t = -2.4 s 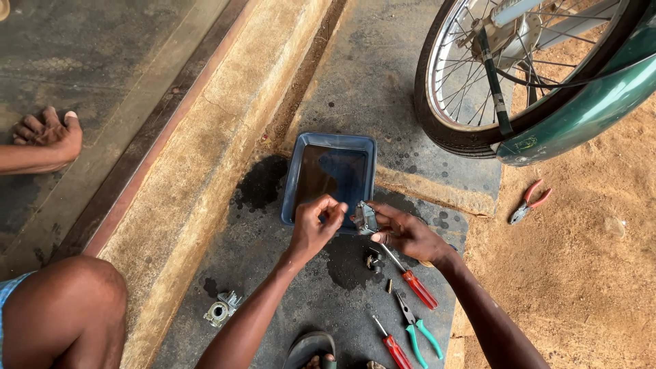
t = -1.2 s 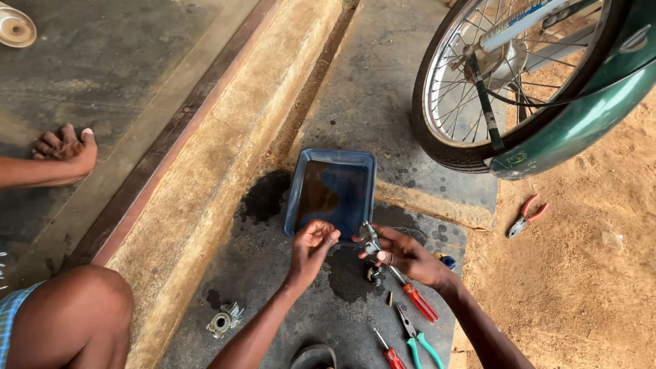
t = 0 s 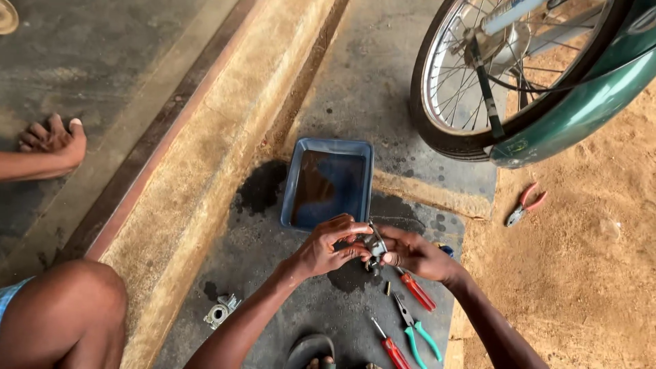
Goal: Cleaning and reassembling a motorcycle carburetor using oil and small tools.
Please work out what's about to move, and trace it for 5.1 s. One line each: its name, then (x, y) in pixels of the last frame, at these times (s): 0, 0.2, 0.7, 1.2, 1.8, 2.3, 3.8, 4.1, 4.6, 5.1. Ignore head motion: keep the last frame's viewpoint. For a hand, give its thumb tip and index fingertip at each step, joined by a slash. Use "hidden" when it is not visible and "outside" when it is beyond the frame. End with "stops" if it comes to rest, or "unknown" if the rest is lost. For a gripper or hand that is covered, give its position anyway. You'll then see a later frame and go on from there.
silver carburetor float bowl: (376, 244) (376, 244) (375, 243) (376, 244) (374, 244) (376, 243) (368, 240) (342, 221) (323, 199) (333, 191)
yellow squeeze bottle with blue nozzle: (443, 250) (443, 250) (443, 250) (443, 250) (443, 250) (443, 250) (443, 250) (443, 250) (443, 250) (397, 200)
left hand: (367, 257)/(372, 230) (366, 255)/(373, 232) (355, 244)/(340, 233) (352, 238)/(362, 229) (372, 260)/(363, 226) (373, 265)/(377, 234) (374, 259)/(362, 240) (340, 225)/(336, 217) (321, 201)/(318, 189) (341, 207)/(333, 178)
right hand: (382, 260)/(365, 229) (381, 262)/(364, 228) (383, 261)/(367, 222) (383, 258)/(366, 224) (379, 261)/(367, 227) (380, 263)/(363, 236) (379, 260)/(365, 226) (373, 259)/(378, 246) (422, 269)/(447, 253) (414, 208)/(405, 180)

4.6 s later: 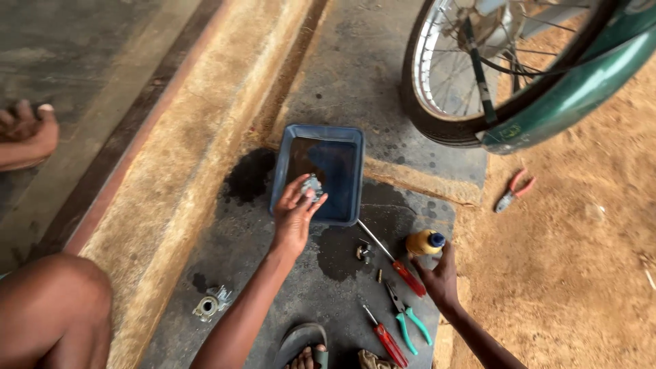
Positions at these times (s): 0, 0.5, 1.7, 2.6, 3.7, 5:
silver carburetor float bowl: (312, 189) (322, 180) (324, 181) (323, 177) (311, 182) (314, 180)
yellow squeeze bottle with blue nozzle: (424, 243) (388, 189) (316, 154) (316, 149) (305, 155) (314, 156)
left hand: (310, 191)/(306, 178) (330, 196)/(321, 167) (331, 196)/(324, 167) (310, 166)/(318, 168) (297, 162)/(315, 170) (297, 161)/(316, 179)
right hand: (411, 256)/(436, 240) (404, 196)/(396, 168) (363, 152)/(349, 139) (353, 157)/(344, 145) (340, 163)/(333, 152) (344, 162)/(339, 155)

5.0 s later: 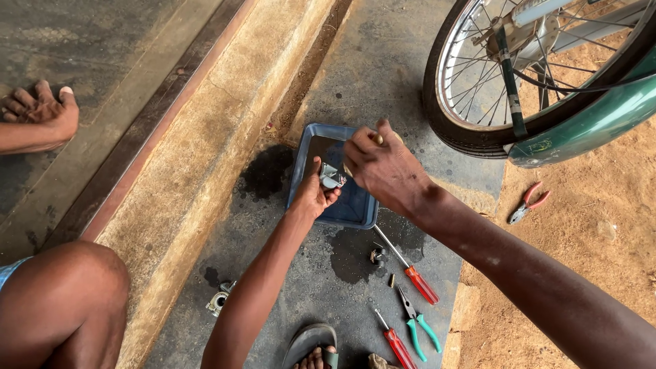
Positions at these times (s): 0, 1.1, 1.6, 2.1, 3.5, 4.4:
silver carburetor float bowl: (331, 177) (342, 182) (334, 162) (347, 119) (357, 180) (347, 167)
yellow squeeze bottle with blue nozzle: (361, 157) (415, 158) (430, 159) (502, 143) (397, 172) (394, 158)
left hand: (315, 157)/(333, 176) (318, 164)/(344, 170) (349, 172)/(341, 155) (368, 146)/(353, 105) (356, 169)/(359, 173) (336, 158)/(343, 170)
right hand: (372, 162)/(367, 154) (423, 170)/(414, 142) (440, 176)/(433, 141) (490, 168)/(502, 123) (413, 172)/(400, 159) (413, 163)/(396, 146)

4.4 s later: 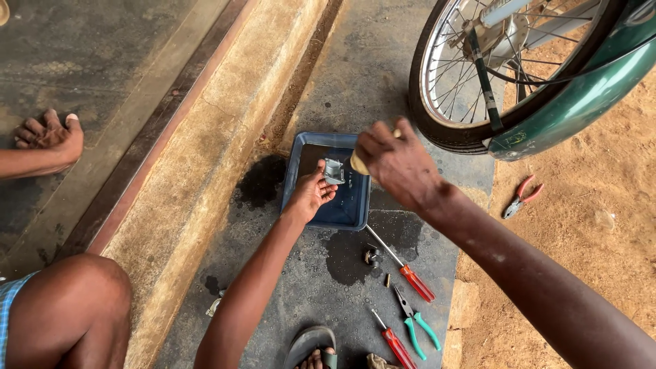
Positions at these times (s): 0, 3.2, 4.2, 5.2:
silver carburetor float bowl: (333, 171) (230, 262) (237, 270) (237, 270)
yellow squeeze bottle with blue nozzle: (365, 159) (470, 356) (506, 344) (499, 336)
left hand: (321, 163)/(331, 175) (230, 277)/(227, 254) (403, 293)/(398, 308) (399, 274)/(401, 272)
right hand: (384, 162)/(367, 148) (467, 368)/(477, 342) (494, 351)/(507, 330) (486, 346)/(499, 322)

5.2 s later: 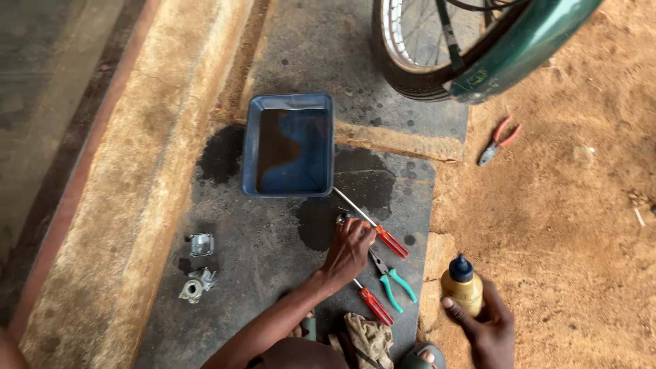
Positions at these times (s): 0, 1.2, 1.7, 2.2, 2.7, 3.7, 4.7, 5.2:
yellow squeeze bottle with blue nozzle: (461, 288) (304, 124) (308, 127) (312, 125) (305, 129) (306, 119) (356, 97) (384, 120)
small brass carburetor jet: hidden (309, 151) (311, 147) (312, 148) (319, 151) (312, 148) (275, 94) (307, 143)
left hand: (365, 235)/(367, 233) (305, 150)/(314, 155) (306, 148)/(311, 147) (306, 148)/(312, 149) (314, 157)/(314, 151) (307, 141)/(319, 151) (278, 103)/(284, 94) (305, 144)/(308, 148)
right hand: (448, 300)/(463, 274) (321, 127)/(310, 118) (321, 127)/(314, 116) (324, 127)/(314, 116) (319, 130)/(312, 118) (316, 128)/(314, 112) (377, 109)/(353, 77) (402, 134)/(379, 99)

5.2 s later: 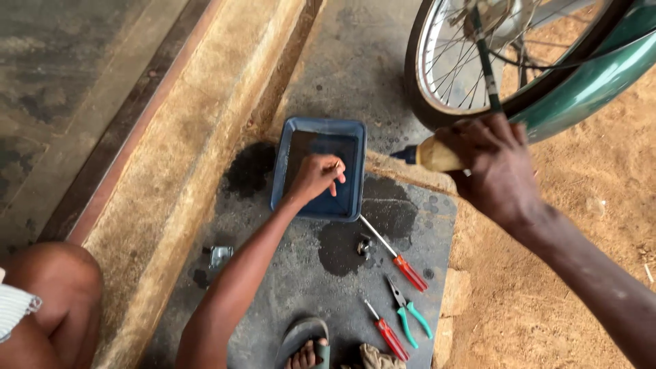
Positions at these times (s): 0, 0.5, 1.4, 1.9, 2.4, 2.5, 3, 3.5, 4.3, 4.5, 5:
yellow squeeze bottle with blue nozzle: (437, 155) (386, 159) (368, 161) (363, 156) (361, 157) (361, 157) (358, 154) (354, 144) (475, 229) (479, 241) (493, 253)
small brass carburetor jet: (337, 166) (349, 170) (346, 170) (347, 169) (348, 169) (347, 169) (340, 158) (340, 155) (339, 167) (339, 171) (375, 181)
left hand: (342, 168)/(344, 172) (348, 176)/(352, 165) (348, 174)/(349, 165) (348, 174)/(350, 164) (349, 174)/(350, 164) (349, 174)/(350, 164) (344, 161)/(350, 166) (345, 164)/(348, 166) (331, 176)/(333, 174) (343, 178)/(346, 166) (375, 188)/(377, 161)
right hand: (452, 169)/(436, 136) (405, 153)/(383, 141) (379, 153)/(377, 144) (376, 153)/(375, 143) (374, 152)/(374, 144) (374, 152)/(373, 144) (370, 145)/(369, 137) (368, 142)/(361, 132) (470, 251)/(474, 214) (471, 263)/(477, 227) (485, 274)/(489, 237)

